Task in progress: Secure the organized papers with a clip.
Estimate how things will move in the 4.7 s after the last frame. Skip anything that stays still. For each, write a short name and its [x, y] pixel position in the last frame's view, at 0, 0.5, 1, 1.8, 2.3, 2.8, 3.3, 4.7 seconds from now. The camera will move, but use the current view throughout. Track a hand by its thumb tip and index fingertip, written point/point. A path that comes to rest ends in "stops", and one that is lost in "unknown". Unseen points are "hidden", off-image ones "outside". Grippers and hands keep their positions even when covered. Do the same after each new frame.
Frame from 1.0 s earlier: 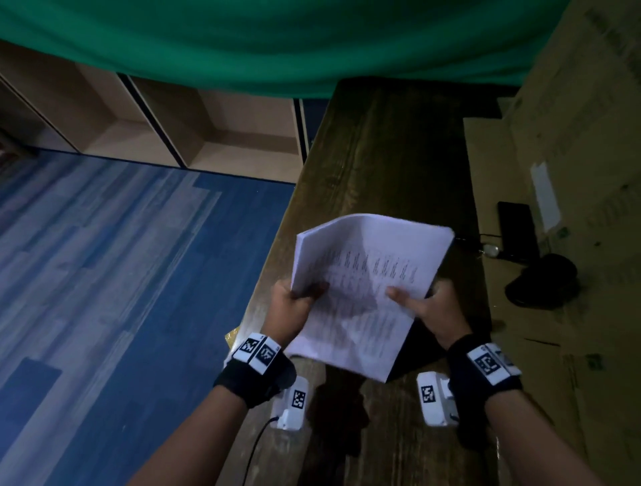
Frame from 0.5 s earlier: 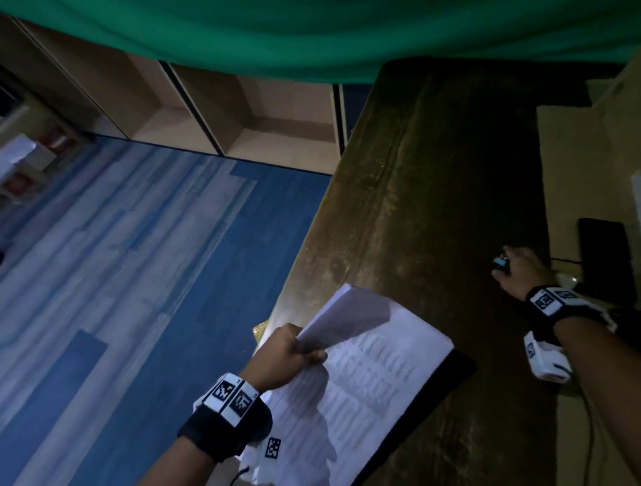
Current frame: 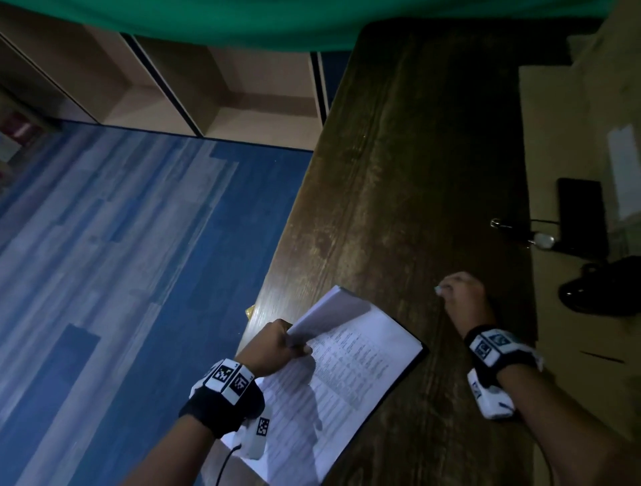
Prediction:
stack of printed white papers: [325, 383] [327, 401] [329, 407] [336, 409] [335, 399] [333, 397] [337, 404] [344, 277]
small teal binder clip: [439, 291] [399, 322] [395, 331] [395, 341] [391, 322] [395, 331] [400, 328] [351, 206]
left hand: [311, 347]/[291, 349] [313, 369]/[291, 368] [314, 372]/[293, 369] [318, 368]/[300, 369] [320, 364]/[291, 366] [320, 359]/[295, 365] [326, 364]/[299, 366] [294, 334]/[283, 297]
right hand: [445, 293]/[441, 291] [403, 326]/[402, 298] [399, 339]/[396, 320] [413, 343]/[415, 344] [410, 313]/[399, 317] [398, 318]/[385, 323] [374, 342]/[375, 333] [384, 314]/[382, 314]

